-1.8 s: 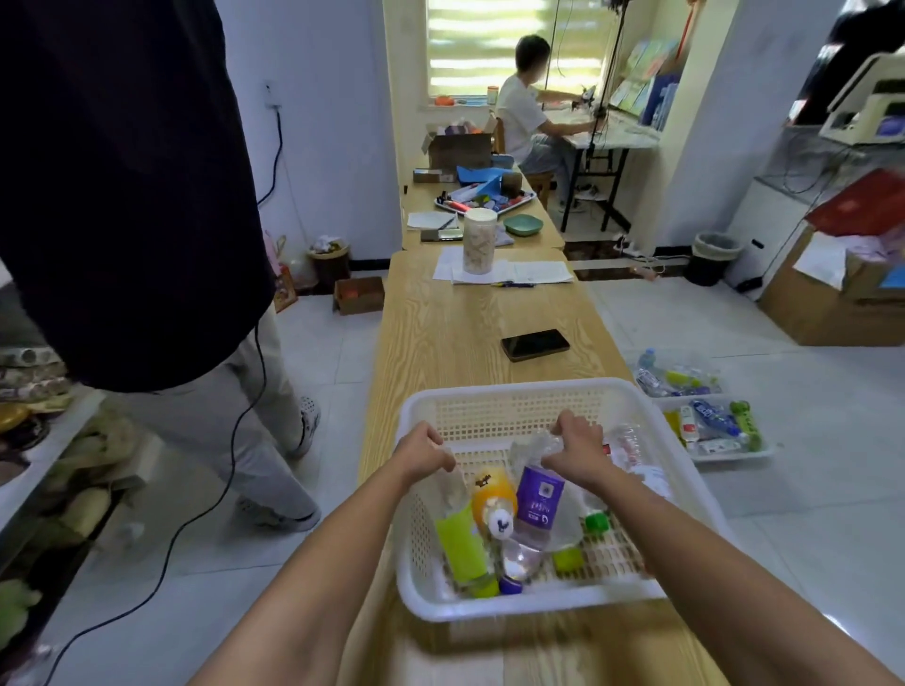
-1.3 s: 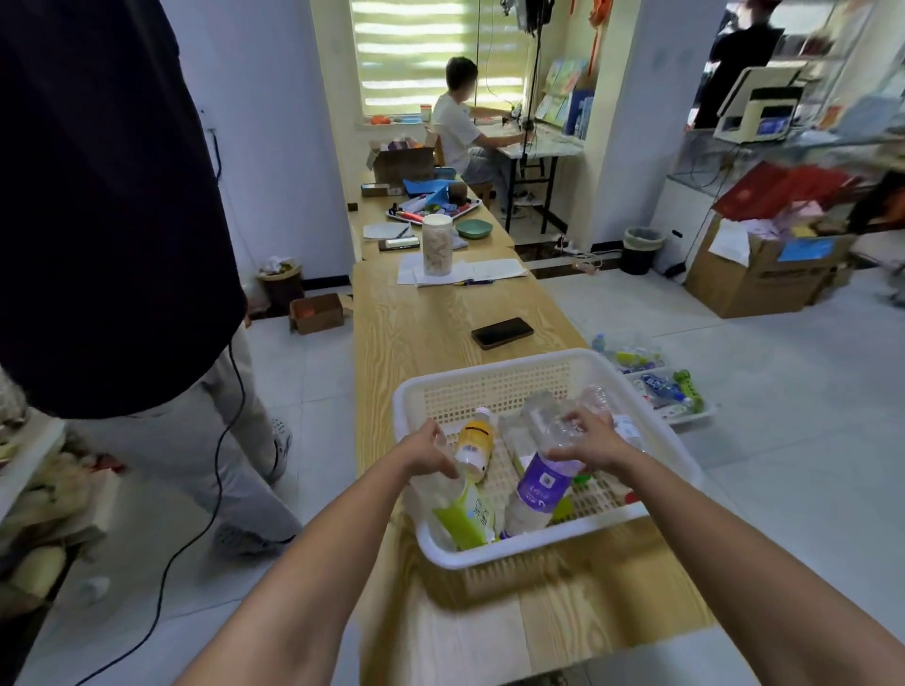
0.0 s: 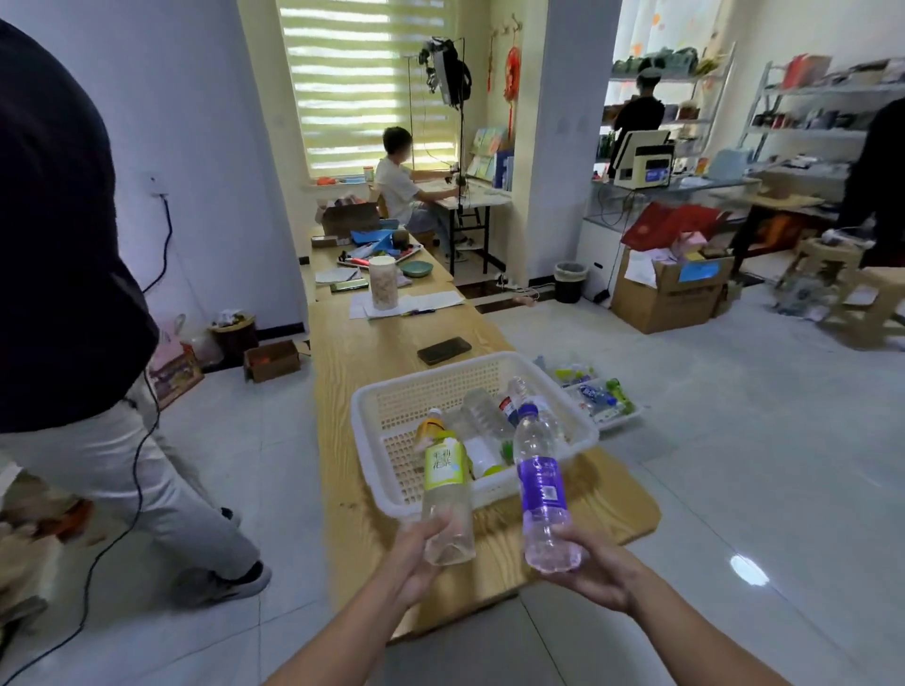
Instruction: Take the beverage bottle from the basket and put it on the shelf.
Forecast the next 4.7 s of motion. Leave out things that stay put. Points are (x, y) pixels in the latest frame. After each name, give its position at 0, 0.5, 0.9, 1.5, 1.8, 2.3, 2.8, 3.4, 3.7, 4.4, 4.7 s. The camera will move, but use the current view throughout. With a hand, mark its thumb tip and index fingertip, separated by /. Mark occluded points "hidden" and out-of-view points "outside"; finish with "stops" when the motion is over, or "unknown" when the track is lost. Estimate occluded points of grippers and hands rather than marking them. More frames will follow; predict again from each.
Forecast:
jasmine tea bottle with lime-green cap: (447, 492) (686, 551) outside hidden hidden hidden hidden hidden hidden hidden hidden
purple-label water bottle: (542, 489) (790, 577) outside hidden hidden hidden hidden hidden hidden hidden hidden
left hand: (455, 515)/(461, 512) (676, 633)/(665, 575) outside unknown
right hand: (540, 541)/(527, 530) (782, 654)/(711, 620) outside unknown

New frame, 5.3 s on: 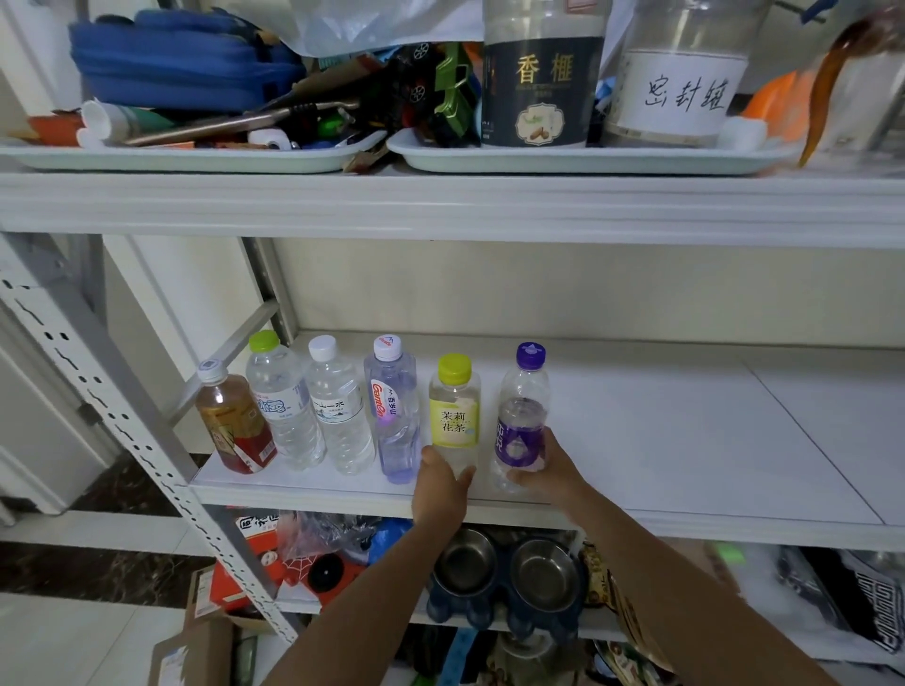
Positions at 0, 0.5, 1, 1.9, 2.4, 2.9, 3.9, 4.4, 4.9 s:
left hand: (472, 467)/(440, 451) (473, 574)/(427, 512) outside unknown
right hand: (502, 479)/(518, 433) (531, 558)/(538, 483) outside unknown

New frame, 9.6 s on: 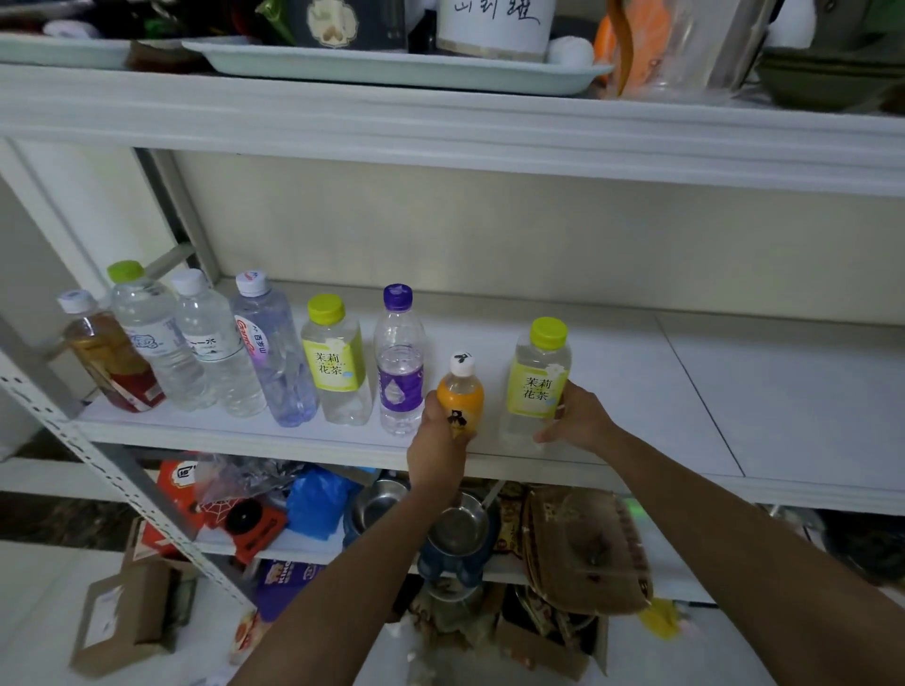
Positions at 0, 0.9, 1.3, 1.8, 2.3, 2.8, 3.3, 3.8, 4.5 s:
left hand: (470, 428)/(437, 391) (466, 430)/(438, 398) (468, 471)/(415, 428) outside unknown
right hand: (532, 443)/(539, 392) (517, 445)/(527, 388) (542, 515)/(559, 442) outside/(435, 563) unknown

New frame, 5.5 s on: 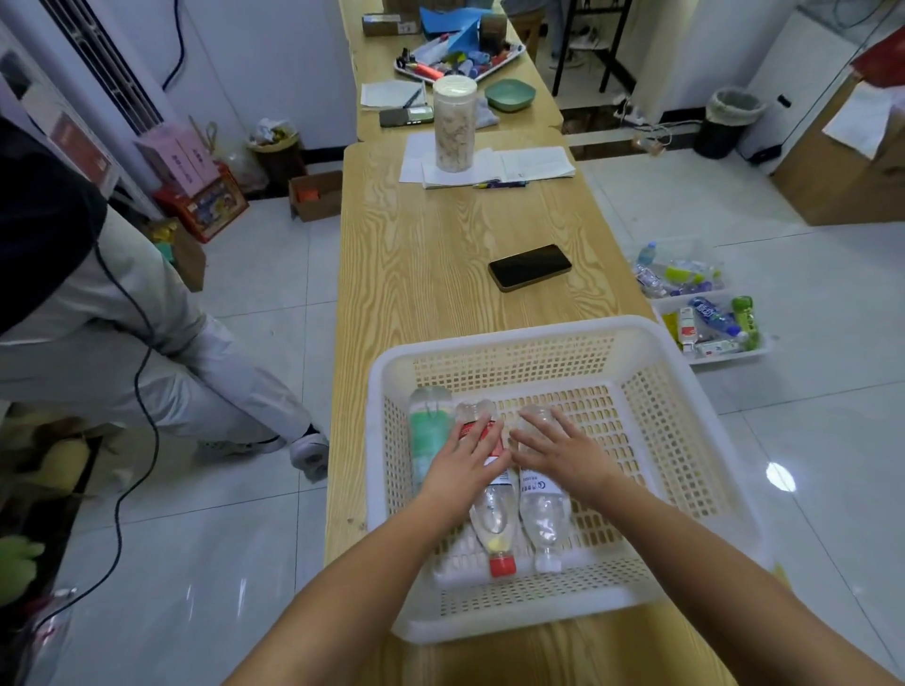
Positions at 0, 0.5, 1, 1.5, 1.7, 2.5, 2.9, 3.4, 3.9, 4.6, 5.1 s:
red-cap water bottle: (491, 488) (518, 457) (525, 463) (569, 513) (610, 558) hidden hidden hidden hidden hidden hidden
clear white-cap water bottle: (543, 492) (606, 428) (642, 467) (697, 560) (763, 648) hidden hidden hidden hidden hidden hidden
left hand: (467, 484)/(507, 439) (527, 480)/(510, 415) (528, 427)/(535, 429) (563, 457)/(590, 471) (623, 501)/(641, 519) unknown
right hand: (557, 465)/(510, 441) (580, 457)/(593, 427) (633, 446)/(617, 430) (664, 530)/(630, 501) (728, 604)/(693, 555) unknown

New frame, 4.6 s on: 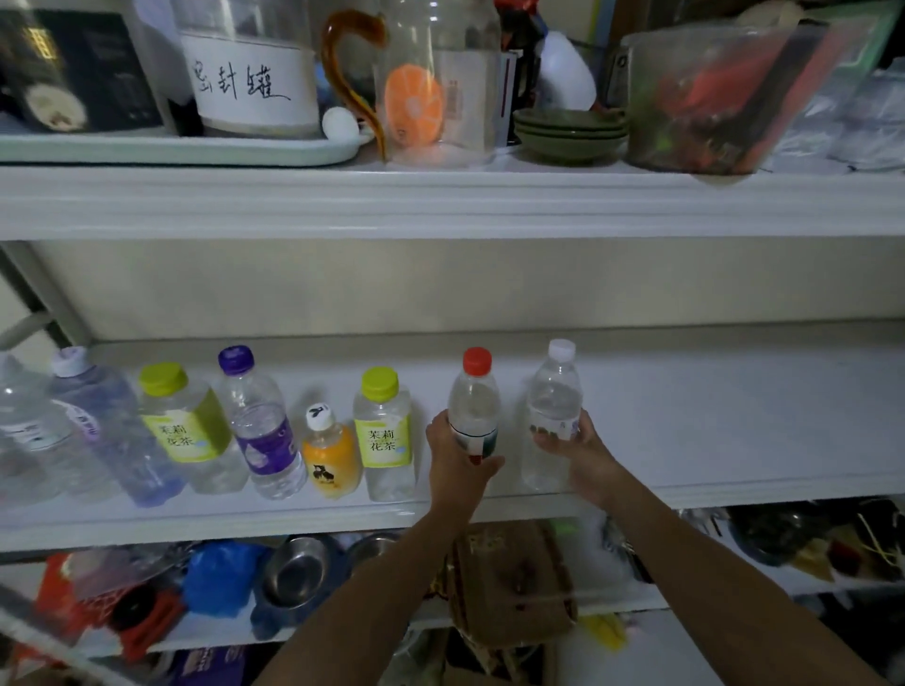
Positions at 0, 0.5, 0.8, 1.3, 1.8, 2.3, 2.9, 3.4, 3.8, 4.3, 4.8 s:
red-cap water bottle: (474, 417) (470, 417) (472, 412) (464, 411) (469, 416) (472, 413) (465, 419) (462, 420) (453, 419) stops
clear white-cap water bottle: (552, 416) (556, 412) (557, 416) (547, 409) (540, 412) (531, 412) (525, 413) (513, 416) (507, 416) stops
left hand: (504, 463)/(460, 415) (479, 472)/(456, 444) (501, 450)/(447, 434) (489, 443)/(438, 433) (490, 457)/(437, 433) (490, 455)/(445, 428) (481, 465)/(449, 432) (488, 468)/(432, 436) (462, 472)/(422, 433) (459, 473)/(415, 430) (456, 570)/(432, 513)
right hand: (531, 442)/(545, 410) (538, 451)/(531, 408) (541, 463)/(535, 413) (527, 446)/(518, 410) (511, 465)/(532, 423) (511, 467)/(517, 424) (508, 469)/(514, 427) (485, 470)/(517, 432) (486, 474)/(505, 423) (482, 477)/(503, 431) (503, 543)/(538, 474)

